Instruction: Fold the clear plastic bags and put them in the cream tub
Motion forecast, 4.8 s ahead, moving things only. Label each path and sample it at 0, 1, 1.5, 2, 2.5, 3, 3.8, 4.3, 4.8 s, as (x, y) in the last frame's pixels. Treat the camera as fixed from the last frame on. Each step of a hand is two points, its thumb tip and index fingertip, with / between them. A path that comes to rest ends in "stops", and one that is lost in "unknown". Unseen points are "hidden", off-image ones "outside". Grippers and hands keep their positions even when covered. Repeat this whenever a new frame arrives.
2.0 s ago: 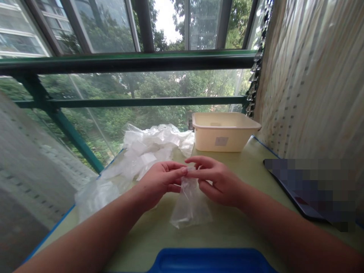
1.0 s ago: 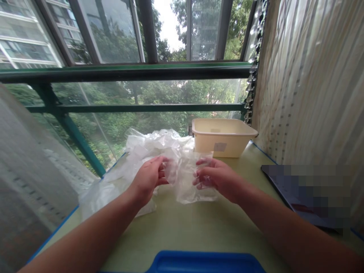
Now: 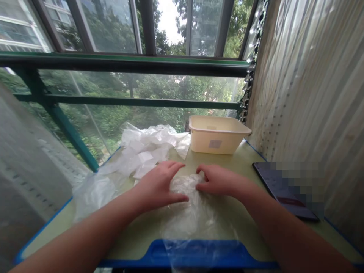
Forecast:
clear plastic bag: (196, 218) (190, 215) (190, 217) (190, 217) stops
left hand: (186, 195)/(185, 166) (180, 166)/(182, 172) (180, 173)/(182, 170) (181, 172)/(182, 174) (184, 174)/(185, 176) (185, 175)/(187, 175) (193, 188)/(201, 178) (189, 179)/(192, 180) (188, 180)/(195, 178)
right hand: (199, 187)/(197, 175) (197, 170)/(194, 171) (195, 180)/(192, 180) (199, 196)/(189, 187) (198, 187)/(195, 187) (192, 176)/(189, 167) (206, 181)/(203, 184) (210, 179)/(211, 180) (211, 182)/(204, 174)

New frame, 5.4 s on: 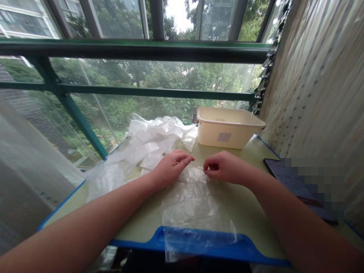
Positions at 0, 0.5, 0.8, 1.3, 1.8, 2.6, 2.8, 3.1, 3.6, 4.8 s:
clear plastic bag: (195, 210) (195, 209) (195, 210) (194, 211) (195, 211) (193, 211) (192, 208) (192, 206) (192, 196) (187, 192)
left hand: (192, 158)/(196, 162) (192, 157)/(194, 160) (192, 157)/(193, 162) (195, 166)/(190, 165) (197, 189)/(197, 165) (189, 172)/(185, 172) (189, 168)/(185, 168) (190, 170)/(187, 159) (189, 165)/(187, 164) (187, 164)/(183, 159)
right hand: (209, 172)/(206, 175) (210, 177)/(203, 178) (209, 172)/(202, 174) (207, 170)/(201, 173) (206, 168)/(202, 169) (196, 172)/(194, 168) (199, 170)/(197, 169) (200, 167)/(199, 169) (203, 161)/(200, 162) (196, 167)/(195, 157)

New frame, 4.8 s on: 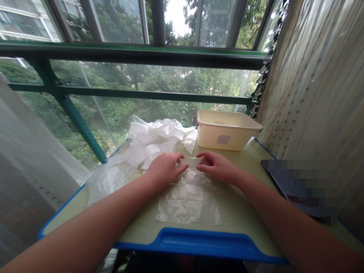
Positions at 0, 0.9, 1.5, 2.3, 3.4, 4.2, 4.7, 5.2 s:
clear plastic bag: (189, 193) (191, 194) (189, 189) (186, 186) (194, 191) (192, 190) stops
left hand: (189, 166)/(185, 161) (184, 181)/(182, 178) (179, 171)/(176, 171) (181, 195)/(188, 176) (183, 196)/(192, 182) (184, 181)/(191, 174) (190, 199)/(195, 172) unknown
right hand: (197, 169)/(196, 160) (196, 173)/(197, 171) (198, 168)/(197, 169) (200, 182)/(197, 182) (204, 186)/(194, 184) (202, 176)/(195, 172) (194, 189)/(196, 167) (197, 190)/(197, 167)

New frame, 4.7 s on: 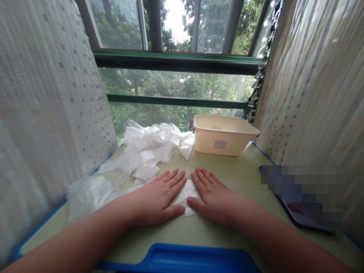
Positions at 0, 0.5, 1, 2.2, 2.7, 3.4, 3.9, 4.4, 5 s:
right hand: (188, 199)/(192, 174) (191, 199)/(192, 174) (196, 191)/(195, 172) (201, 174)/(202, 176) (201, 182)/(203, 180) (204, 178)/(203, 178) (203, 180)/(196, 177) (203, 178)/(201, 178) (202, 174)/(199, 170)

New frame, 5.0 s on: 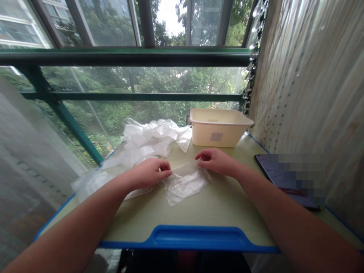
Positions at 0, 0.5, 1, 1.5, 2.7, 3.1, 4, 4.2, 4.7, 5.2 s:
clear plastic bag: (187, 183) (187, 178) (188, 178) (187, 177) (187, 169) (187, 167) (187, 172) (187, 174) (185, 173) (185, 168)
left hand: (173, 171)/(168, 176) (174, 166)/(172, 165) (173, 165)/(172, 166) (170, 168)/(172, 164) (173, 161)/(170, 157) (173, 157)/(169, 157) (169, 157)/(167, 156) (171, 164)/(171, 158) (174, 187)/(176, 186) (173, 173)/(170, 178)
right hand: (199, 163)/(196, 161) (199, 161)/(198, 162) (203, 157)/(203, 158) (202, 165)/(202, 165) (201, 159)/(200, 157) (200, 158)/(199, 155) (204, 159)/(204, 156) (203, 166)/(202, 164) (200, 184)/(196, 182) (197, 184)/(194, 176)

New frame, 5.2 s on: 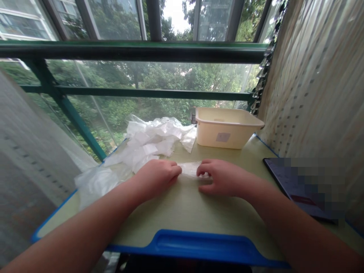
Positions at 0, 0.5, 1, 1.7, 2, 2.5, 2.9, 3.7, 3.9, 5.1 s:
clear plastic bag: (189, 170) (188, 172) (190, 173) (189, 176) stops
left hand: (177, 175)/(173, 180) (186, 188)/(186, 167) (183, 172)/(181, 178) (184, 178)/(183, 180) (189, 183)/(191, 179) (186, 174)/(187, 177) (185, 170)/(187, 173) (185, 169)/(185, 172) (185, 169)/(186, 172) (187, 190)/(190, 170)
right hand: (203, 188)/(199, 179) (201, 176)/(202, 180) (200, 173)/(200, 178) (197, 174)/(193, 175) (197, 178)/(193, 181) (193, 174)/(193, 178) (191, 171)/(192, 172) (189, 170)/(193, 171) (191, 167)/(187, 164) (192, 176)/(189, 162)

